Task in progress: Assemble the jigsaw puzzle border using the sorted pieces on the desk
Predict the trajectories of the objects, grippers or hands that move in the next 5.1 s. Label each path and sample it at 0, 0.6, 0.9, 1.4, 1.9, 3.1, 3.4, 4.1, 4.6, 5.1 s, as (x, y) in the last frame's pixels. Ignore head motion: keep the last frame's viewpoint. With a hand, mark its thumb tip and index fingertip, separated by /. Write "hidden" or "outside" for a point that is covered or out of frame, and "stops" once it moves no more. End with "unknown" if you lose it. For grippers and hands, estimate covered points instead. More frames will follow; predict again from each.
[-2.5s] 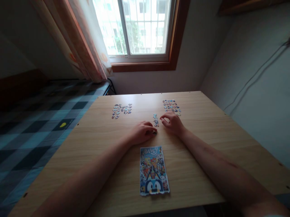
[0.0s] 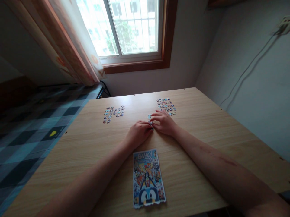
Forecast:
left hand: (151, 130)/(153, 129) (151, 128)/(153, 125) (150, 129)/(151, 127) (151, 129)/(152, 127) (151, 129)/(150, 127) (147, 132)/(143, 125) (147, 131)/(143, 122) (147, 131)/(143, 122) (147, 131)/(143, 122) (136, 135)/(137, 134)
right hand: (153, 124)/(150, 123) (155, 120)/(154, 121) (155, 122)/(154, 122) (156, 122)/(155, 123) (156, 122)/(155, 122) (152, 125)/(161, 133) stops

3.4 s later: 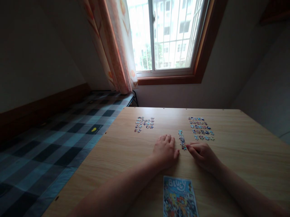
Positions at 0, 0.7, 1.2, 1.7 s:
left hand: (180, 150)/(174, 138) (179, 150)/(175, 138) (179, 150)/(175, 137) (168, 152)/(168, 150)

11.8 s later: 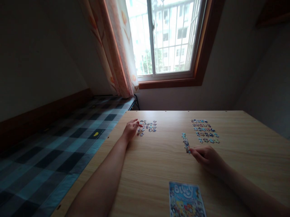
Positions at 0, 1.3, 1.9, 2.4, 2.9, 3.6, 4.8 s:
small colorful jigsaw piece: hidden hidden hidden (143, 123) (144, 123) (186, 146) (190, 152)
left hand: (139, 122)/(142, 126) (144, 125)/(142, 126) (146, 124)/(141, 125) (145, 126)/(140, 123) (146, 124)/(143, 123) (185, 148)/(187, 147) (182, 150)/(191, 150)
right hand: (190, 150)/(203, 159) (190, 149)/(202, 158) (190, 149)/(202, 158) (189, 148)/(201, 158) (189, 148)/(201, 158) (195, 143)/(197, 151) (195, 154)/(192, 152)

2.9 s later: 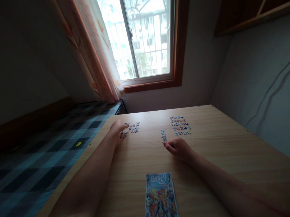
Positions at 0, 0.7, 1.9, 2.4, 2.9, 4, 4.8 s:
small colorful jigsaw piece: (126, 127) (160, 142) (165, 147) stops
left hand: (129, 128)/(125, 127) (161, 144)/(163, 143) (160, 146)/(167, 145) (158, 147)/(167, 145) (156, 145)/(165, 142) (157, 145)/(165, 146) (159, 145)/(167, 148)
right hand: (164, 144)/(174, 150) (169, 138)/(171, 145) (170, 148)/(168, 147) (169, 148)/(167, 147) (169, 148)/(168, 148) (170, 144)/(169, 145) (171, 145)/(170, 144)

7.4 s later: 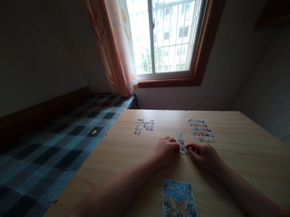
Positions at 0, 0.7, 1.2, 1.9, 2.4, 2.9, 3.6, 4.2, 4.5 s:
left hand: (177, 150)/(179, 152) (177, 150)/(179, 151) (175, 148)/(177, 151) (172, 147)/(175, 154) (177, 146)/(181, 149) (176, 147)/(182, 150) (176, 149)/(180, 152) (162, 135)/(157, 125) (159, 130)/(151, 123)
right hand: (188, 150)/(186, 150) (187, 148)/(197, 156) (187, 148)/(197, 155) (188, 147)/(198, 155) (190, 147)/(198, 154) (189, 149)/(197, 155) (187, 149)/(195, 157) (186, 147)/(195, 155) (186, 146)/(194, 155)

